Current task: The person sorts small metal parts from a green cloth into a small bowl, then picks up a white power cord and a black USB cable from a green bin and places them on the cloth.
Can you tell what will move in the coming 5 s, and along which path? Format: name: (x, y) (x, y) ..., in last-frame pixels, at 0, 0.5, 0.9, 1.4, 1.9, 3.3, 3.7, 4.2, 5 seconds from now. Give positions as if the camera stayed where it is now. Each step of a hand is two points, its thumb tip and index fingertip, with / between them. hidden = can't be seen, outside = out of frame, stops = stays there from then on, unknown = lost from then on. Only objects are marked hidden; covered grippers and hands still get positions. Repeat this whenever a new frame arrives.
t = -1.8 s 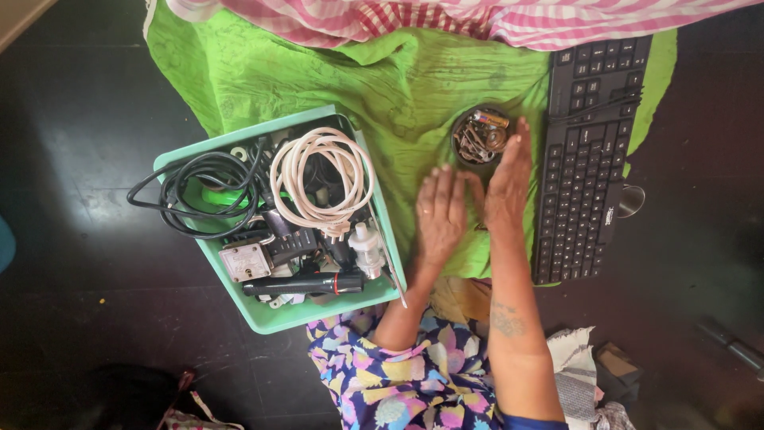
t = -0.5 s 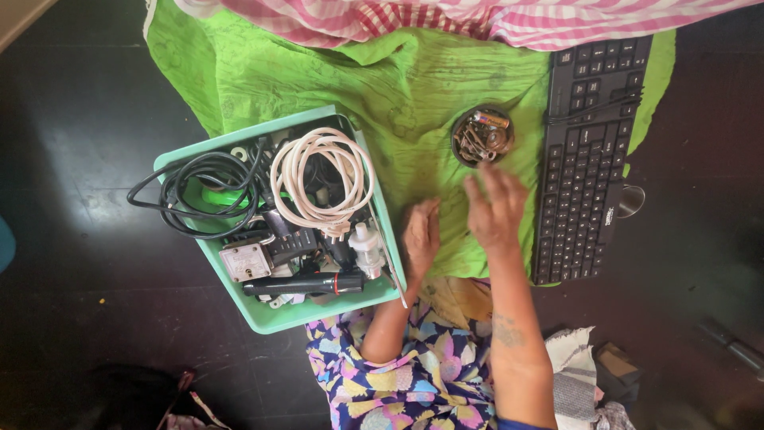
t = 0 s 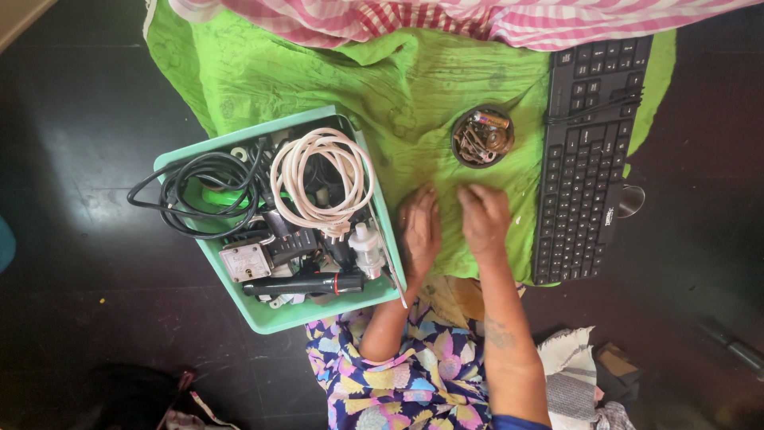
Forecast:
thin metal nail: hidden (501, 175) (493, 140) hidden hidden hidden hidden hidden hidden
left hand: (433, 205)/(432, 190) (457, 203)/(435, 171) (457, 203)/(436, 170) (444, 203)/(438, 173) (447, 204)/(438, 174) (450, 205)/(440, 175) (454, 206)/(441, 174) (451, 223)/(466, 204) (456, 221)/(459, 213)
right hand: (465, 196)/(461, 188) (501, 182)/(510, 170) (496, 166)/(492, 149) (490, 235)/(488, 226) (500, 235)/(509, 217) (504, 218)/(507, 214) (491, 218)/(493, 210) (478, 214)/(480, 210) (469, 217)/(473, 213)

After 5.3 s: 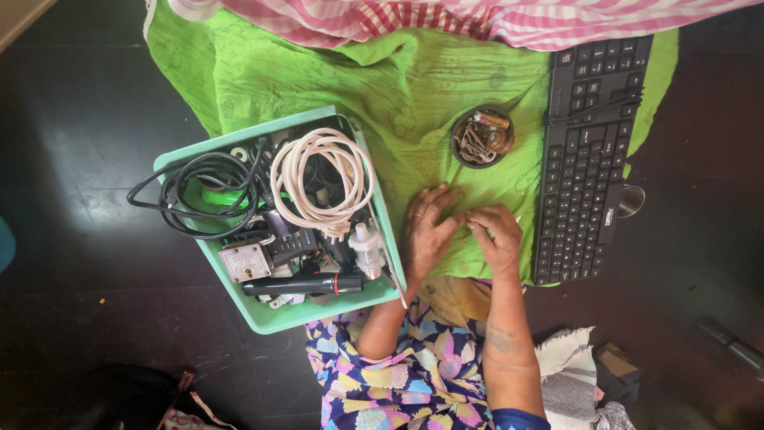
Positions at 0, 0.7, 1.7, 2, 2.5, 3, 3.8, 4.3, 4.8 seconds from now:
small silvery metal piece: (518, 219) hidden hidden hidden (493, 201) (493, 206) stops
left hand: (453, 222)/(458, 214) (455, 221)/(460, 212) (450, 218)/(455, 209) (452, 218)/(455, 208) (463, 234)/(467, 227) (463, 235)/(467, 227) (460, 223)/(455, 221) (453, 229)/(465, 211) (448, 226)/(452, 210)
right hand: (468, 219)/(472, 215) (472, 218)/(476, 213) (491, 158)/(491, 146) (489, 192)/(494, 180) (495, 197)/(499, 192) (505, 201)/(505, 190) (504, 201)/(509, 191) (503, 201)/(503, 191) (508, 201)/(514, 191)

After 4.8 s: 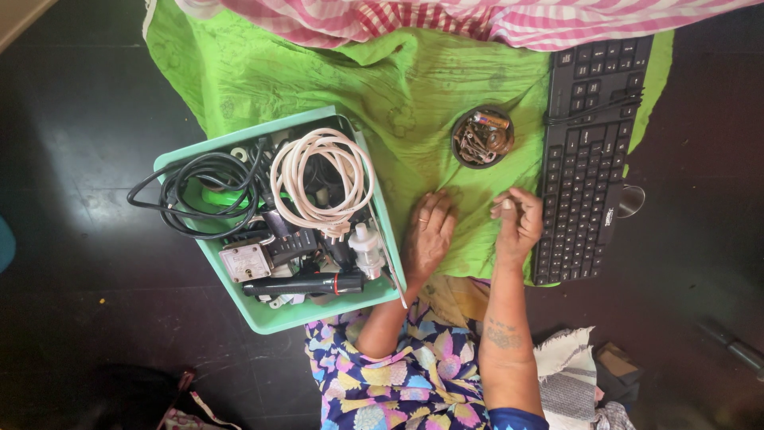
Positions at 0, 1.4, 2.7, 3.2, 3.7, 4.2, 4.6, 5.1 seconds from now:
left hand: (447, 226)/(452, 210) (435, 216)/(445, 206) (439, 214)/(441, 198) (433, 213)/(439, 198) (455, 214)/(444, 184) (471, 250)/(455, 204) stops
right hand: (508, 201)/(514, 191) (479, 147)/(474, 138) (484, 153)/(484, 144) (502, 191)/(500, 172) (465, 225)/(485, 192) (470, 255)/(498, 224) (481, 246)/(514, 213) (472, 224)/(511, 194)

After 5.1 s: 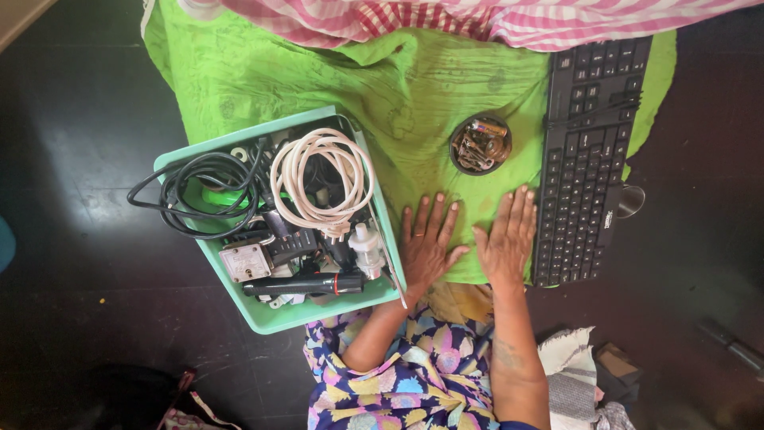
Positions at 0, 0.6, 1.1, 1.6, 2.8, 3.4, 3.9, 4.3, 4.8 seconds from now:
left hand: (469, 248)/(454, 205) (469, 247)/(454, 205) (462, 243)/(449, 203) (465, 242)/(444, 203) (475, 225)/(455, 183) (474, 224)/(455, 184) (470, 203)/(449, 168) (468, 204)/(447, 168) (463, 215)/(434, 170)
right hand: (472, 224)/(512, 193) (469, 274)/(506, 245) (462, 213)/(488, 178) (475, 230)/(512, 200) (500, 189)/(500, 178) (501, 197)/(501, 194) (509, 206)/(509, 198) (491, 192)/(510, 172) (456, 166)/(499, 143)

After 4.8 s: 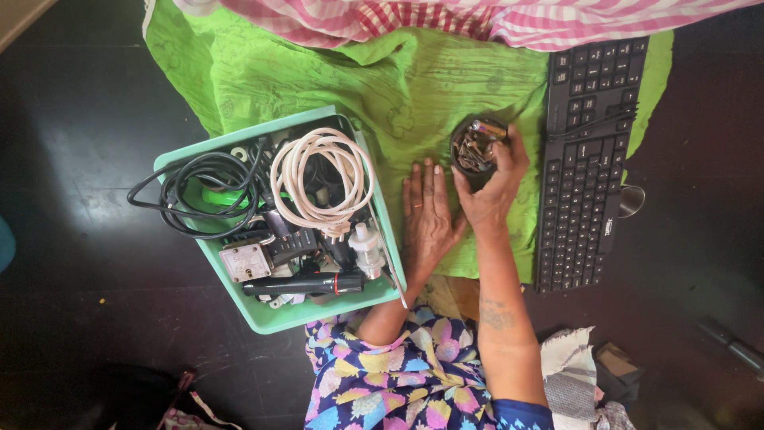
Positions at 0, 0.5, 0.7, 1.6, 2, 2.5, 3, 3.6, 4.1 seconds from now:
left hand: (463, 213)/(434, 168) (466, 208)/(434, 170) (465, 209)/(435, 171) (467, 215)/(437, 173) (471, 219)/(440, 175) (487, 256)/(476, 222) (435, 279)/(431, 250) (355, 216)/(326, 192) (343, 229)/(333, 223)
right hand: (456, 165)/(499, 142) (478, 195)/(531, 178) (529, 193)/(575, 172) (533, 255)/(612, 253) (462, 188)/(510, 156) (465, 186)/(509, 156) (466, 185)/(507, 157) (430, 274)/(437, 254) (400, 296)/(395, 273)

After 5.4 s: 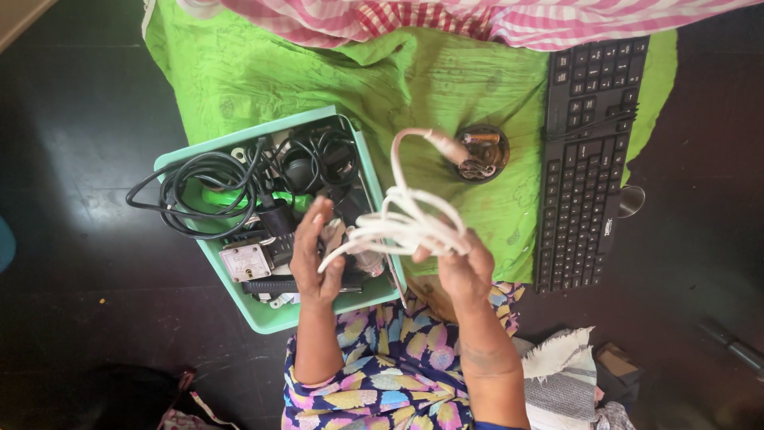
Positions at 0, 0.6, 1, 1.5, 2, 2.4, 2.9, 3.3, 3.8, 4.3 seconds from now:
coiled white power cord: (406, 221) (361, 295) (367, 271) (338, 272) (321, 283) (336, 293) (350, 266) (355, 276) (343, 250) (386, 242)
left hand: (338, 258)/(321, 217) (322, 314)/(333, 270) (334, 313)/(358, 250) (321, 299)/(329, 274) (279, 285)/(292, 286) (301, 288)/(312, 283) (335, 274)/(335, 261) (343, 278)/(337, 254) (328, 249)/(322, 227) (350, 267)/(344, 220)
right hand: (452, 256)/(440, 235) (420, 311)/(395, 281) (397, 268)/(388, 243) (364, 282)/(359, 244) (359, 280)/(347, 256) (374, 274)/(376, 257) (362, 294)/(372, 227) (382, 281)/(368, 255) (363, 266)/(358, 249) (406, 244)/(422, 210)

